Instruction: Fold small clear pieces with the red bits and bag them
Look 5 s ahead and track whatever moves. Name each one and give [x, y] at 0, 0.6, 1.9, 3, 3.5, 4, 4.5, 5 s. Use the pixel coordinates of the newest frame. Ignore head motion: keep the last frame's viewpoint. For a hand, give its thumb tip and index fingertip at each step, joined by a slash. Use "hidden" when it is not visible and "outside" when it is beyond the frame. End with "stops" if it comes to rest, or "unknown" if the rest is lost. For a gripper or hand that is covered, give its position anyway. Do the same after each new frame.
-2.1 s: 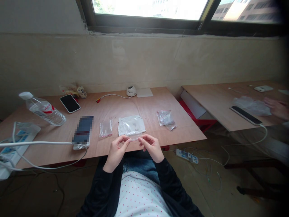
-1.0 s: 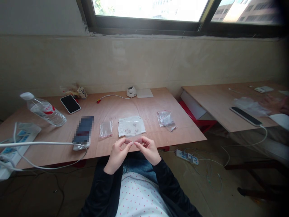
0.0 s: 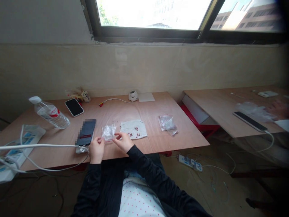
small clear zip bag: [167, 122] [167, 122] [136, 152] [132, 148] [133, 144] [134, 145] stops
left hand: [105, 138]/[104, 138] [104, 138]/[102, 137] [139, 147]/[137, 156] [131, 145]/[128, 142] [128, 147]/[132, 148] [130, 147]/[134, 148] [133, 148]/[135, 147] [132, 148]/[135, 143]
right hand: [112, 140]/[113, 135] [165, 123]/[169, 123] [137, 147]/[138, 154] [135, 147]/[135, 152] [138, 141]/[129, 146] [139, 141]/[130, 145] [138, 145]/[131, 144] [139, 143]/[131, 142]

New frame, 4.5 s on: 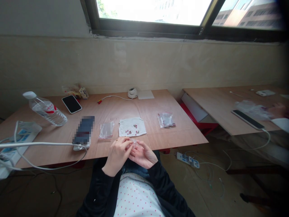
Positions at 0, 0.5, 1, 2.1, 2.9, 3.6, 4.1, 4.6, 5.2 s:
small clear zip bag: [133, 144] [133, 143] [133, 142] [136, 139] [135, 121] [132, 123] [130, 132] [124, 145] [127, 140]
left hand: [131, 146]/[134, 145] [130, 146]/[134, 140] [128, 145]/[131, 140] [130, 143]/[132, 139] [131, 133]/[127, 124] [130, 135]/[126, 126] [137, 138]/[130, 124] [121, 130]/[124, 129] [120, 132]/[120, 131]
right hand: [137, 142]/[130, 141] [138, 140]/[130, 139] [138, 139]/[130, 139] [134, 141]/[128, 137] [130, 125]/[135, 120] [128, 126]/[131, 124] [127, 138]/[131, 135] [128, 147]/[127, 146] [135, 142]/[134, 141]

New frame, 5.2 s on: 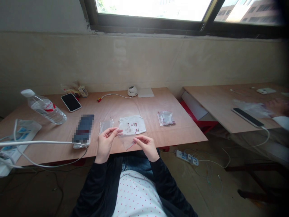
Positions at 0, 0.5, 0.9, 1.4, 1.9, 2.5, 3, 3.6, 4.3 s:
small clear zip bag: [127, 138] [131, 130] [130, 129] [130, 128] [132, 129] [134, 130] [133, 131] [111, 124] [107, 128]
left hand: [119, 130]/[119, 129] [129, 139]/[130, 139] [127, 137]/[127, 139] [127, 137]/[126, 139] [128, 138]/[127, 138] [130, 139]/[130, 141] [131, 141]/[131, 142] [110, 132]/[106, 130] [123, 176]/[121, 180]
right hand: [134, 140]/[133, 139] [138, 135]/[138, 132] [137, 137]/[136, 137] [137, 137]/[137, 138] [136, 138]/[136, 139] [135, 140]/[134, 139] [134, 141]/[132, 139] [116, 131]/[113, 133] [117, 136]/[119, 142]

